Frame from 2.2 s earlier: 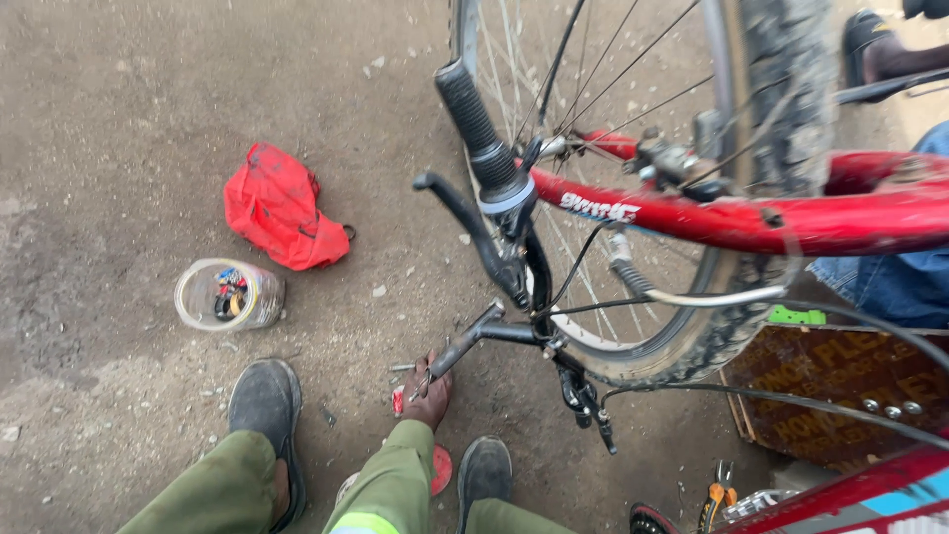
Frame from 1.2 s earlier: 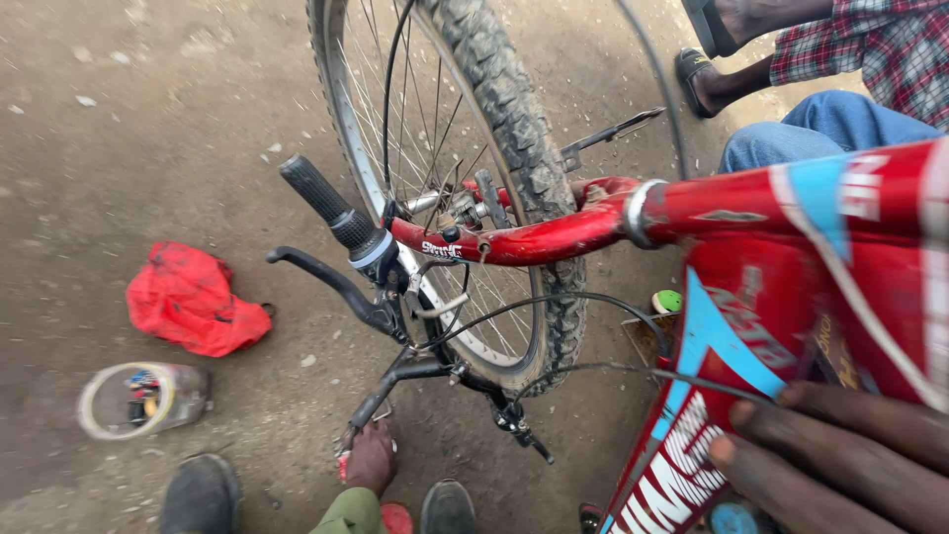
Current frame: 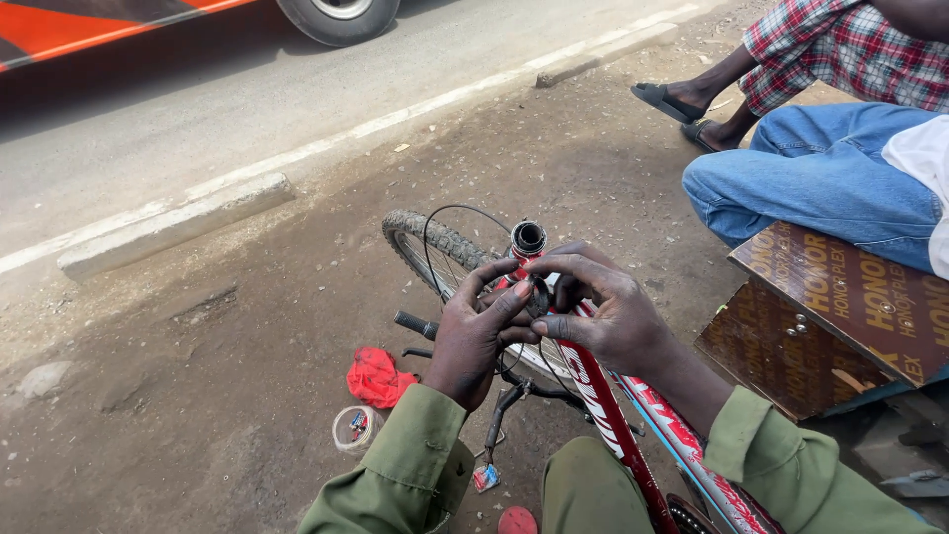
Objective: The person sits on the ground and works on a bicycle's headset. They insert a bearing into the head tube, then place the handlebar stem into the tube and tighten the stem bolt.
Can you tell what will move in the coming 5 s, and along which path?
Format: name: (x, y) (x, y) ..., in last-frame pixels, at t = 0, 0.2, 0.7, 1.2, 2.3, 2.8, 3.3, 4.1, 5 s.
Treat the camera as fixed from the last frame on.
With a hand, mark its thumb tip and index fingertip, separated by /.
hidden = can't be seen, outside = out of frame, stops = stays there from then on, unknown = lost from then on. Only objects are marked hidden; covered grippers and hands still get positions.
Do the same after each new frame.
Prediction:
red mountain bicycle: (575, 363) (575, 363) (558, 319) (563, 318) (543, 328) (526, 339) (527, 331) (521, 327) (524, 338)
knurled metal headset ring: (534, 298) (541, 298) (579, 265) (529, 234) (510, 243) (494, 255) (496, 256) (499, 256) (487, 269)
left hand: (527, 284)/(517, 266) (527, 286)/(528, 273) (551, 279)/(503, 212) (560, 262)/(524, 204) (526, 275)/(511, 217) (507, 284)/(486, 226) (512, 283)/(495, 238) (502, 283)/(500, 242) (506, 296)/(502, 257)
right hand: (531, 328)/(530, 264) (523, 329)/(527, 270) (595, 292)/(572, 238) (530, 262)/(512, 213) (505, 270)/(495, 222) (486, 276)/(477, 232) (499, 284)/(478, 238) (484, 293)/(493, 239) (485, 296)/(475, 249)

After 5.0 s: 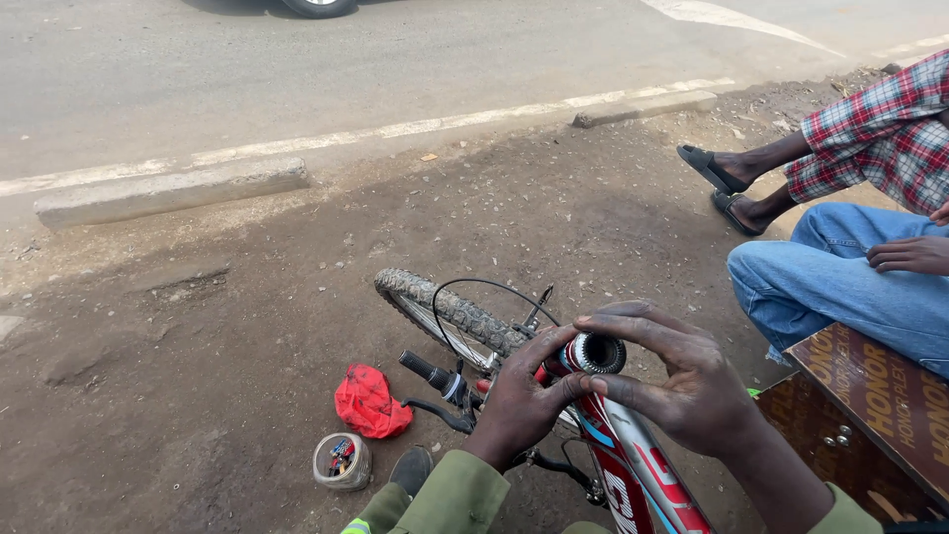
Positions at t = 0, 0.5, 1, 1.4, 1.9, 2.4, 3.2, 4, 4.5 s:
red mountain bicycle: (601, 427) (605, 459) (607, 444) stops
knurled metal headset ring: (598, 352) (602, 371) (618, 366) (606, 372) (605, 376) (606, 377) (613, 366) (621, 359) (623, 370)
left hand: (597, 378)/(588, 325) (565, 367)/(570, 308) (592, 326)/(577, 257) (520, 283)/(532, 213) (551, 294)/(547, 215) (578, 373)/(568, 308) (538, 339)/(597, 329) (499, 350)/(528, 343) (432, 392)/(457, 380)
right hand: (591, 386)/(584, 324) (702, 361)/(577, 280) (742, 269)/(612, 208) (751, 319)/(621, 231) (737, 340)/(621, 258) (653, 418)/(605, 322) (580, 397)/(651, 363) (592, 381)/(664, 356) (583, 396)/(667, 373)

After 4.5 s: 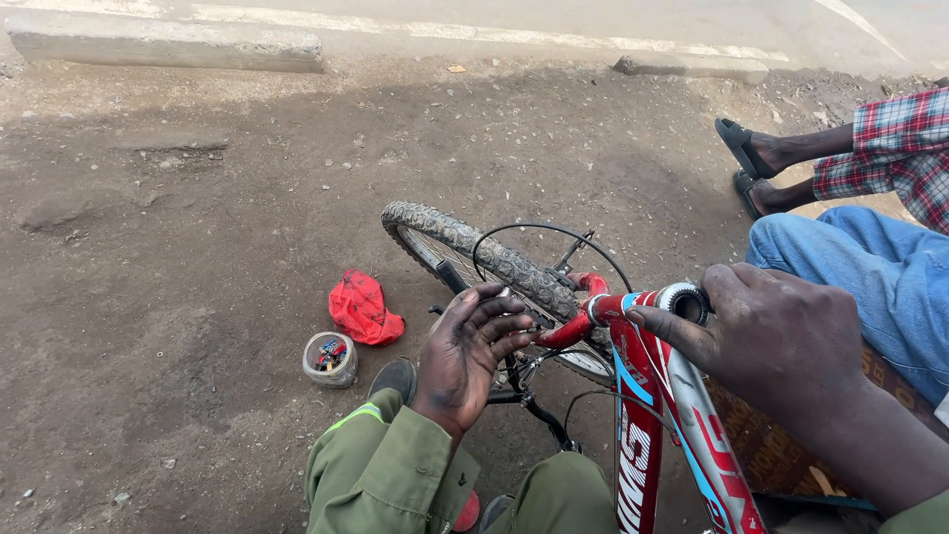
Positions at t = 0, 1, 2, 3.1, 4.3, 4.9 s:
red mountain bicycle: (638, 374) (639, 386) (646, 397) (649, 396) (669, 410) (669, 411)
knurled metal headset ring: (684, 307) (680, 322) (698, 337) (701, 331) (730, 347) (723, 362)
left hand: (473, 295)/(499, 289) (599, 340)/(599, 286) (605, 341)/(621, 302) (623, 352)/(620, 297) (645, 372)/(633, 317) (644, 375)/(631, 321)
right hand: (635, 325)/(730, 318) (642, 355)/(680, 296) (641, 366)/(737, 350) (655, 364)/(704, 297) (674, 371)/(766, 364) (719, 391)/(694, 334)

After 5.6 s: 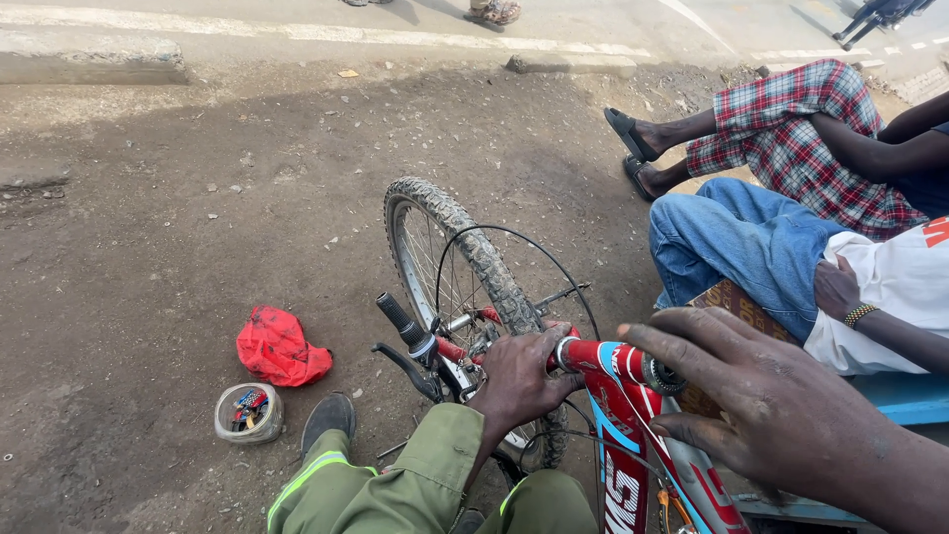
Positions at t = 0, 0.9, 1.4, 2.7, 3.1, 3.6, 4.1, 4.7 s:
red mountain bicycle: (617, 415) (618, 417) (618, 416) (621, 418) (615, 413) (622, 420) (623, 423) (632, 436)
knurled metal headset ring: (664, 372) (670, 365) (672, 361) (667, 376) (664, 362) (655, 368) (644, 371) (637, 373)
right hand: (657, 430)/(624, 335) (639, 401)/(676, 342) (639, 396)/(709, 366) (639, 419)/(633, 346) (630, 382)/(659, 342) (620, 371)/(656, 351) (611, 371)/(647, 353) (613, 384)/(636, 355)

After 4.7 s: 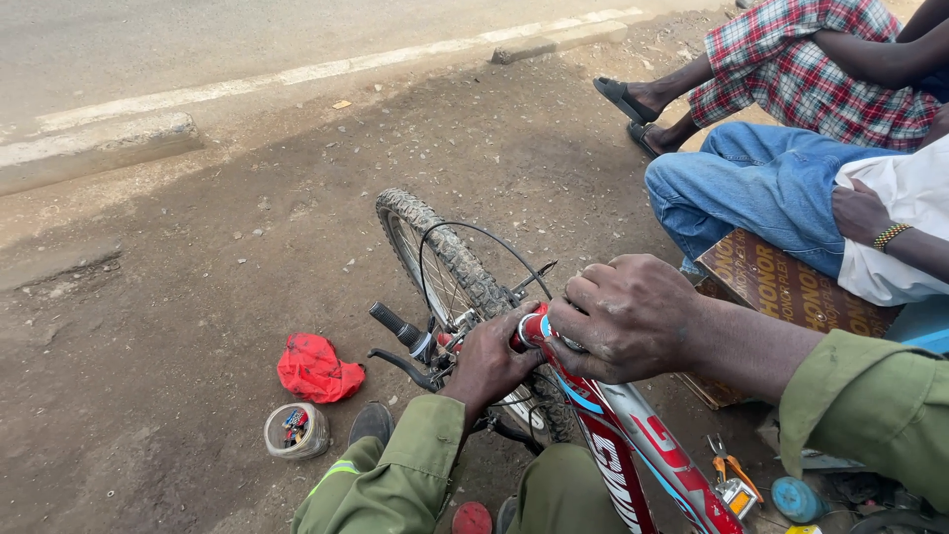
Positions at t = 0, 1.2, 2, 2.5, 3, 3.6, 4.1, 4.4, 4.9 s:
red mountain bicycle: (584, 392) (603, 394) (636, 377) (636, 377) (621, 371) (592, 358) (592, 359) (595, 366) (588, 368)
knurled metal headset ring: (569, 332) (593, 316) (616, 295) (609, 306) (611, 296) (605, 295) (605, 299) (603, 307) (609, 317)
left hand: (550, 351)/(538, 303) (553, 350)/(533, 299) (584, 191)/(528, 153) (582, 191)/(536, 158) (518, 311)/(511, 288) (521, 336)/(515, 302) (529, 326)/(528, 308) (533, 328)/(534, 316) (529, 338)/(531, 311)
right hand: (546, 346)/(569, 316) (597, 262)/(586, 312) (646, 155)/(525, 133) (669, 163)/(544, 133) (736, 202)/(583, 224) (686, 232)/(545, 277) (677, 228)/(537, 282) (665, 241)/(548, 271) (656, 265)/(533, 309)

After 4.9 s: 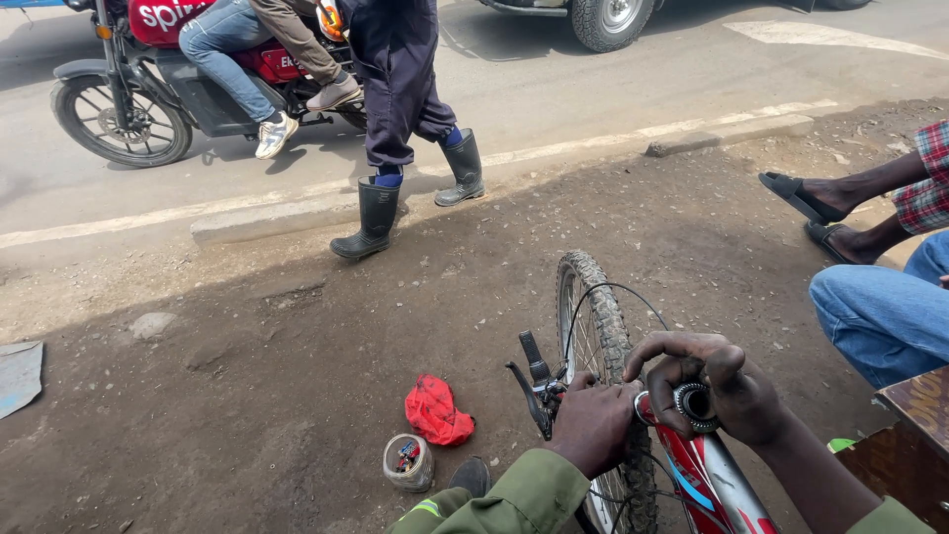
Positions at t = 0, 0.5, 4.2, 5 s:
red mountain bicycle: (682, 463) (691, 464) (623, 408) (755, 489)
knurled metal headset ring: (695, 405) (698, 401) hidden (767, 413)
small metal piece: hidden hidden (498, 422) (722, 354)
left hand: (633, 424)/(638, 397) (657, 424)/(650, 389) (504, 419)/(499, 417) (730, 366)/(728, 343)
right hand: (737, 360)/(627, 386) (761, 334)/(645, 370) (630, 379)/(614, 379) (777, 330)/(741, 319)

